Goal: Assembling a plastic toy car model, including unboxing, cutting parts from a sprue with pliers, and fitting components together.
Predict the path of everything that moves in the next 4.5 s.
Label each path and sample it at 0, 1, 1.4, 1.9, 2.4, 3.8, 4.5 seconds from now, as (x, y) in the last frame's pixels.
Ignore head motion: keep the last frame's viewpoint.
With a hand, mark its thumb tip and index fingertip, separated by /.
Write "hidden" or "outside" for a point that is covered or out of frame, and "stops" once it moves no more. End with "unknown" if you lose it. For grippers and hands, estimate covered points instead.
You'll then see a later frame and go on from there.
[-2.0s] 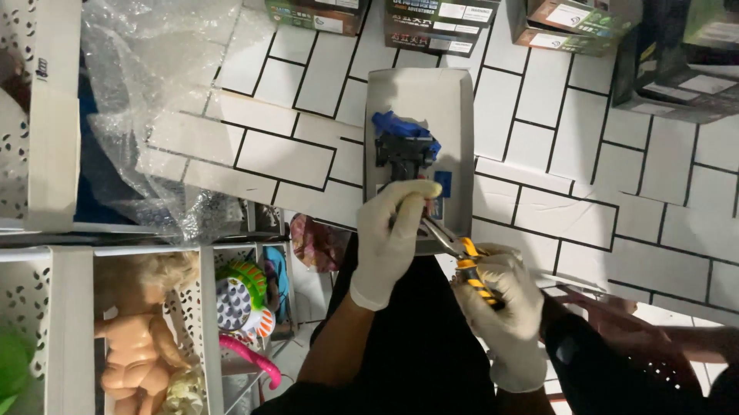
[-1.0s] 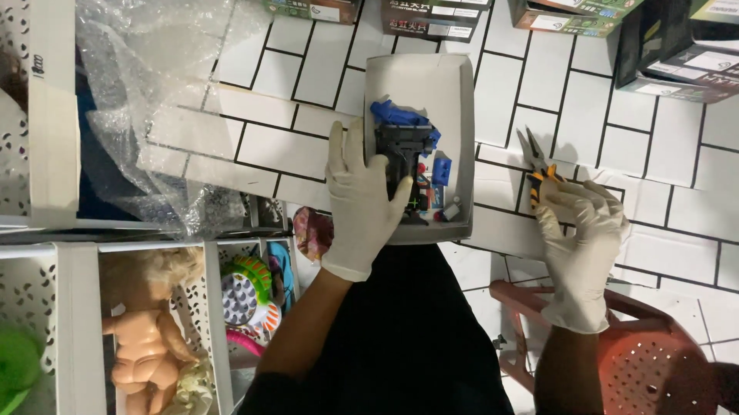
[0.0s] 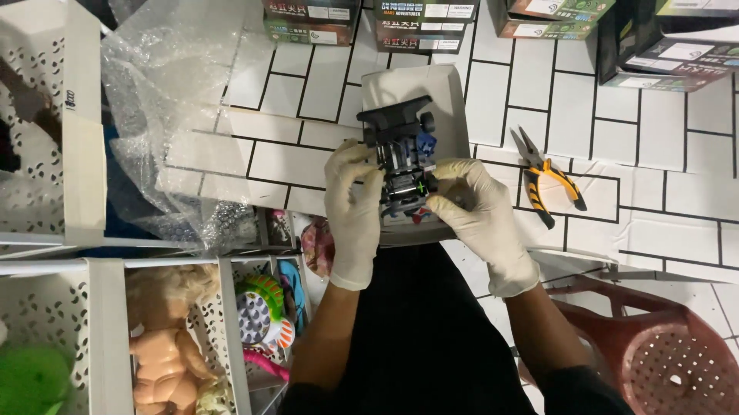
black toy car chassis: (398, 156) (418, 155) (390, 145) (413, 151) (426, 156) (418, 157) (418, 162)
small green gear: (423, 186) (441, 194) (421, 186) hidden hidden hidden hidden
small black wheel: (427, 122) (450, 126) (417, 114) (442, 124) (452, 128) (442, 133) (444, 138)
small black wheel: (371, 136) (386, 148) (355, 139) (381, 148) (398, 149) (385, 155) (386, 161)
left hand: (382, 171)/(380, 173) (424, 203)/(423, 184) (404, 190)/(403, 169) (423, 199)/(417, 167) (422, 203)/(421, 185) (405, 202)/(411, 187) (411, 208)/(418, 189)
right hand: (421, 201)/(435, 170) (437, 197)/(445, 178) (469, 176)/(465, 179) (428, 193)/(433, 186) (445, 192)/(442, 189) (440, 191)/(443, 186) (435, 199)/(438, 198)

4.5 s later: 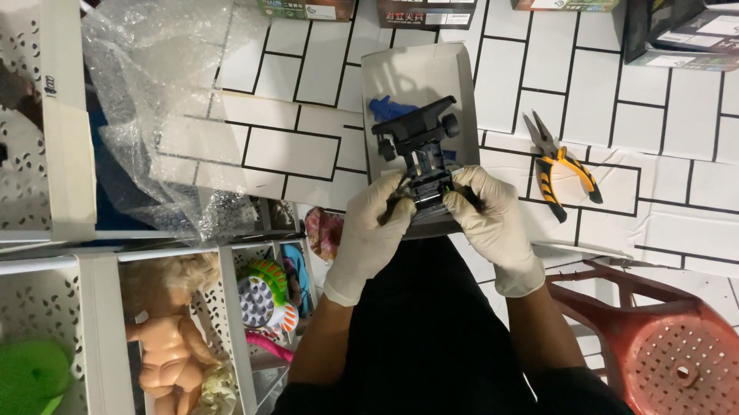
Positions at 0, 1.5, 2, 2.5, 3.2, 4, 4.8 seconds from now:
small black wheel: (450, 126) (447, 131) (449, 128) (451, 126) (461, 121) (456, 120) (427, 121)
small black wheel: (387, 150) (385, 156) (383, 147) (388, 149) (393, 141) (387, 138) (367, 150)
left hand: (412, 201)/(421, 182) (410, 203)/(419, 172) (406, 202)/(411, 168) (408, 204)/(412, 164) (415, 204)/(411, 203) (411, 199)/(408, 201) (415, 205)/(406, 193)
right hand: (439, 191)/(442, 189) (437, 194)/(441, 185) (441, 202)/(439, 186) (435, 193)/(426, 172) (437, 191)/(434, 169) (432, 188)/(427, 162) (441, 197)/(437, 178)

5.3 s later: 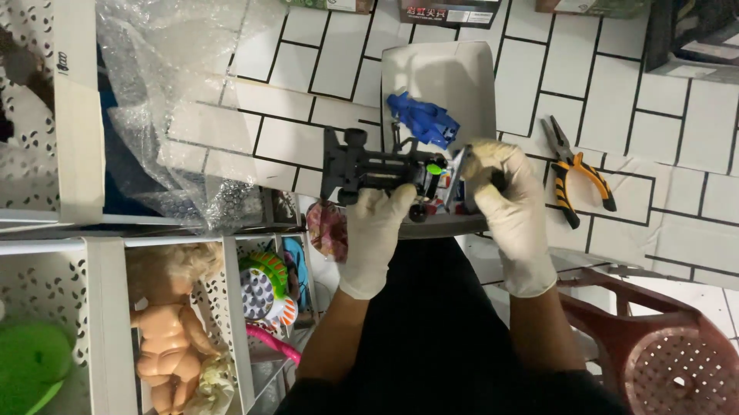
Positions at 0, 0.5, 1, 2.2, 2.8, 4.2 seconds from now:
black toy car chassis: (381, 169) (394, 166) (388, 175) (413, 201) (405, 218) (434, 161)
small green gear: (434, 168) (457, 168) (442, 169) (435, 193) (424, 204) (446, 159)
small black wheel: (348, 197) (365, 205) (367, 211) hidden hidden hidden
small black wheel: (354, 137) (356, 144) (352, 155) hidden hidden hidden
left hand: (407, 211)/(389, 190) (435, 190)/(404, 156) (430, 196)/(411, 155) (443, 215)/(427, 186) (425, 209)/(426, 189) (437, 169)/(439, 118)
right hand: (469, 169)/(467, 150) (426, 187)/(431, 187) (435, 196)/(436, 192) (471, 199)/(453, 192) (441, 205)/(434, 199) (466, 168)/(452, 171)

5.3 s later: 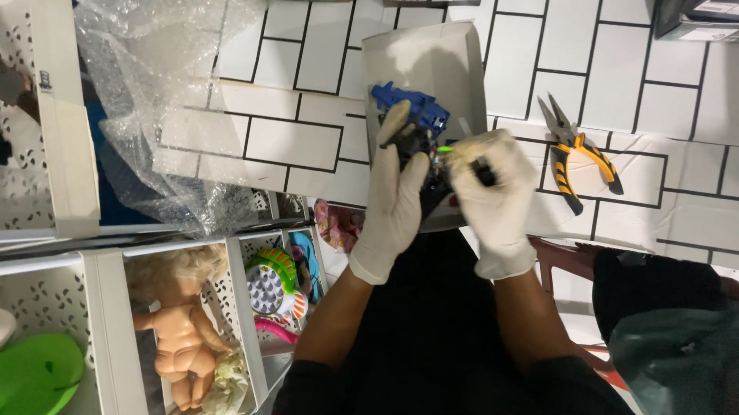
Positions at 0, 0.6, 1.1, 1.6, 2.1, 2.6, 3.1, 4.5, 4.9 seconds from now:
black toy car chassis: (420, 156) (408, 159) (420, 145) (408, 150) (381, 153) stops
small green gear: (443, 149) (429, 142) stops
small black wheel: hidden hidden hidden hidden hidden hidden (431, 149) (461, 163) (463, 167)
left hand: (420, 151)/(401, 106) (407, 127)/(410, 94) (424, 144)/(393, 93) (455, 176)/(435, 126) (439, 169)/(439, 155) (457, 185)/(452, 169) (432, 169)/(433, 157) (462, 174)/(449, 170) (399, 167)/(399, 165)
right hand: (455, 148)/(455, 159) (461, 158)/(457, 142) (468, 170)/(474, 153) (480, 166)/(475, 141) (459, 164)/(443, 154) (508, 153)/(440, 119) (429, 157)/(434, 139) (455, 151)/(464, 153) (487, 143)/(473, 144)

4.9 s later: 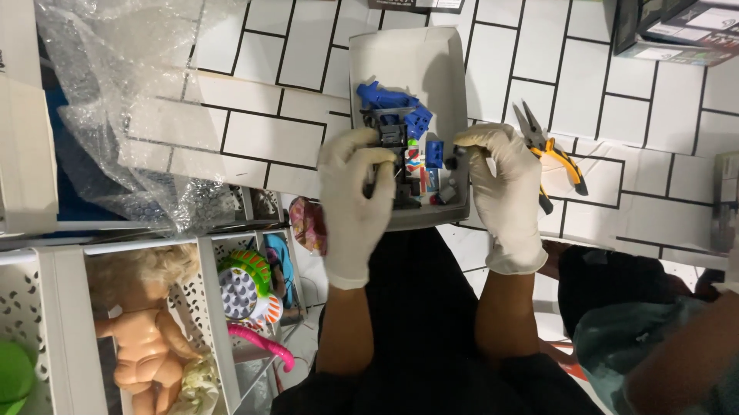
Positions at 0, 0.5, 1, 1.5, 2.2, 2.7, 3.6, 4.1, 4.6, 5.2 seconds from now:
small black wheel: hidden hidden hidden hidden hidden hidden (411, 171) (406, 171) (411, 172) (429, 164)
thin metal axle: (398, 171) (396, 176) hidden hidden hidden (612, 127) hidden hidden hidden hidden
left hand: (389, 161)/(389, 160) (391, 190)/(386, 186) (355, 172)/(351, 170) (391, 178)/(389, 176) (419, 185)/(412, 173) (380, 183)/(390, 188) (387, 166)/(402, 174) (401, 173)/(395, 175) (403, 174)/(396, 176) (423, 173)/(416, 177)
right hand: (473, 142)/(461, 142) (433, 158)/(428, 139) (409, 177)/(410, 151) (386, 191)/(390, 174) (409, 172)/(416, 176) (574, 144)/(548, 156) (401, 168)/(406, 153) (403, 170)/(410, 162) (407, 168)/(412, 162) (429, 158)/(434, 160)

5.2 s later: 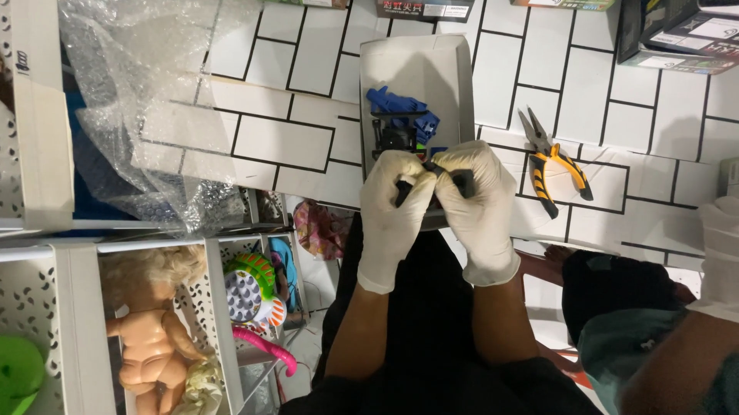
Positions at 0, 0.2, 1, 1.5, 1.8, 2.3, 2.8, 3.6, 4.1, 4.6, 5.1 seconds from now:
black toy car chassis: (396, 138) (396, 138) (400, 161) (464, 148) (426, 164) (393, 143) (384, 146) (419, 134) (393, 162) (385, 143) (385, 143)
small black wheel: (434, 168) (450, 160) hidden hidden hidden hidden hidden hidden hidden hidden hidden
left hand: (429, 177)/(422, 181) (438, 177)/(433, 169) (394, 165)/(382, 149) (391, 168)/(382, 140) (428, 193)/(427, 182) (424, 189)/(411, 170) (402, 197)/(396, 160) (384, 162)/(383, 146) (358, 160)/(366, 150) (353, 179)/(375, 126) (413, 181)/(407, 185)
right hand: (434, 162)/(440, 165) (455, 151)/(453, 149) (425, 168)/(428, 156) (494, 131)/(493, 147) (457, 154)/(456, 158) (424, 173)/(427, 165) (470, 155)/(461, 156) (435, 163)/(444, 155) (409, 190)/(422, 180) (391, 191)/(385, 178) (421, 166)/(421, 158)

